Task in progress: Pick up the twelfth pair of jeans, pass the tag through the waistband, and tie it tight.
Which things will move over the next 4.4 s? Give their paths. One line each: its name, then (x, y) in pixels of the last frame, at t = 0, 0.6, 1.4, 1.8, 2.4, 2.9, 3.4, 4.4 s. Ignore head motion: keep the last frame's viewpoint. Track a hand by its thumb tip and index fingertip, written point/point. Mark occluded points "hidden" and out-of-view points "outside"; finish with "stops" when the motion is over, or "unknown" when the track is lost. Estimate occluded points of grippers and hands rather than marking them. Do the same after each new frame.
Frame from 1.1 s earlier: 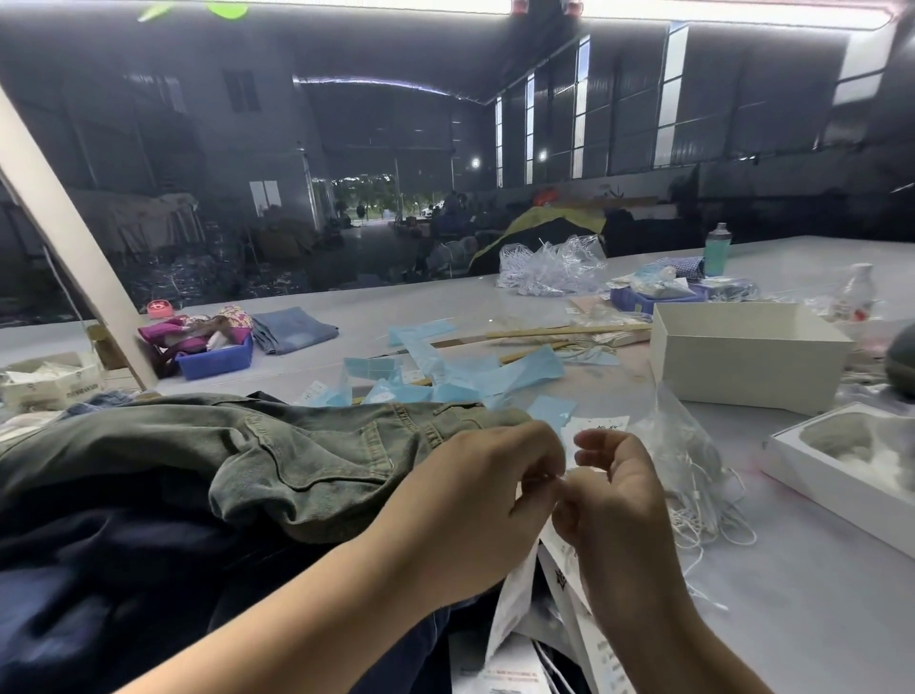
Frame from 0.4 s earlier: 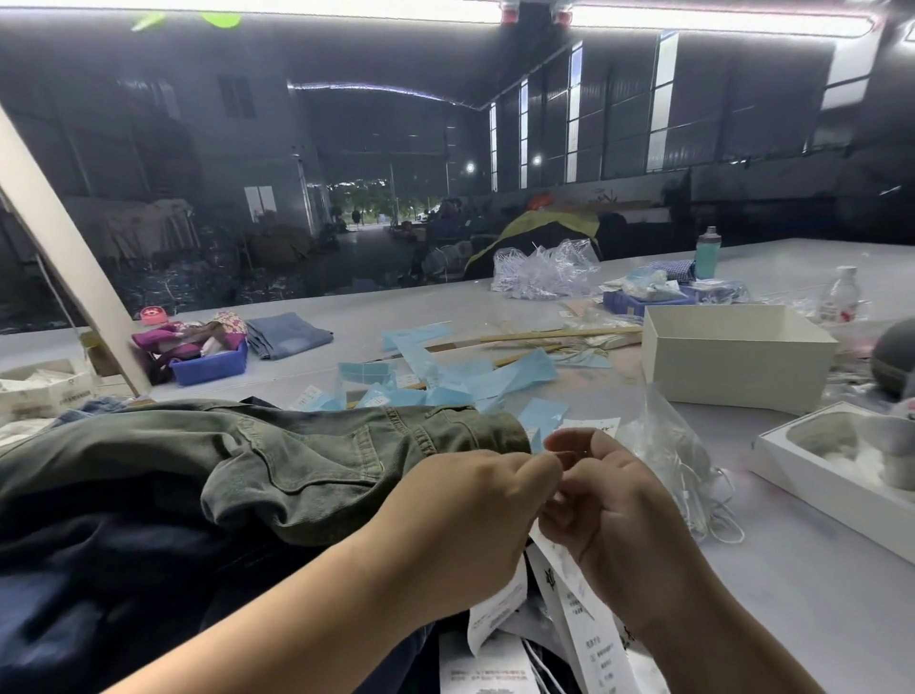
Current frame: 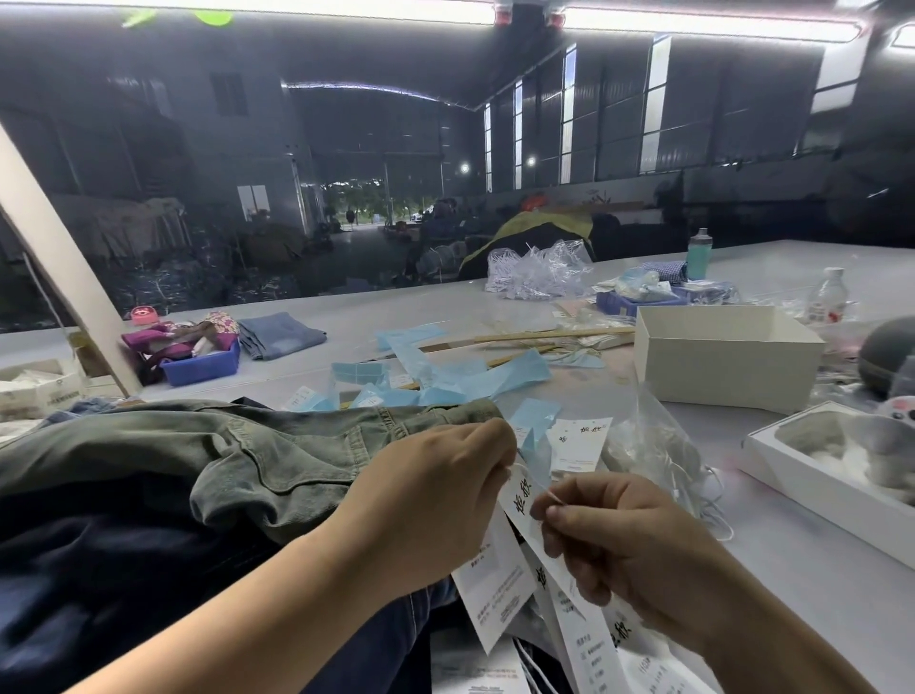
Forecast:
left hand: (501, 467)/(495, 472) (504, 459)/(501, 467) (503, 460)/(519, 465) (483, 477)/(498, 491) (484, 492)/(491, 508) (509, 474)/(519, 474) (506, 475)/(513, 473) (501, 478)/(499, 470)
right hand: (536, 525)/(532, 528) (577, 514)/(546, 484) (488, 504)/(478, 510) (463, 515)/(476, 496) (455, 519)/(480, 503) (513, 489)/(517, 482) (509, 483)/(510, 480) (491, 504)/(508, 496)

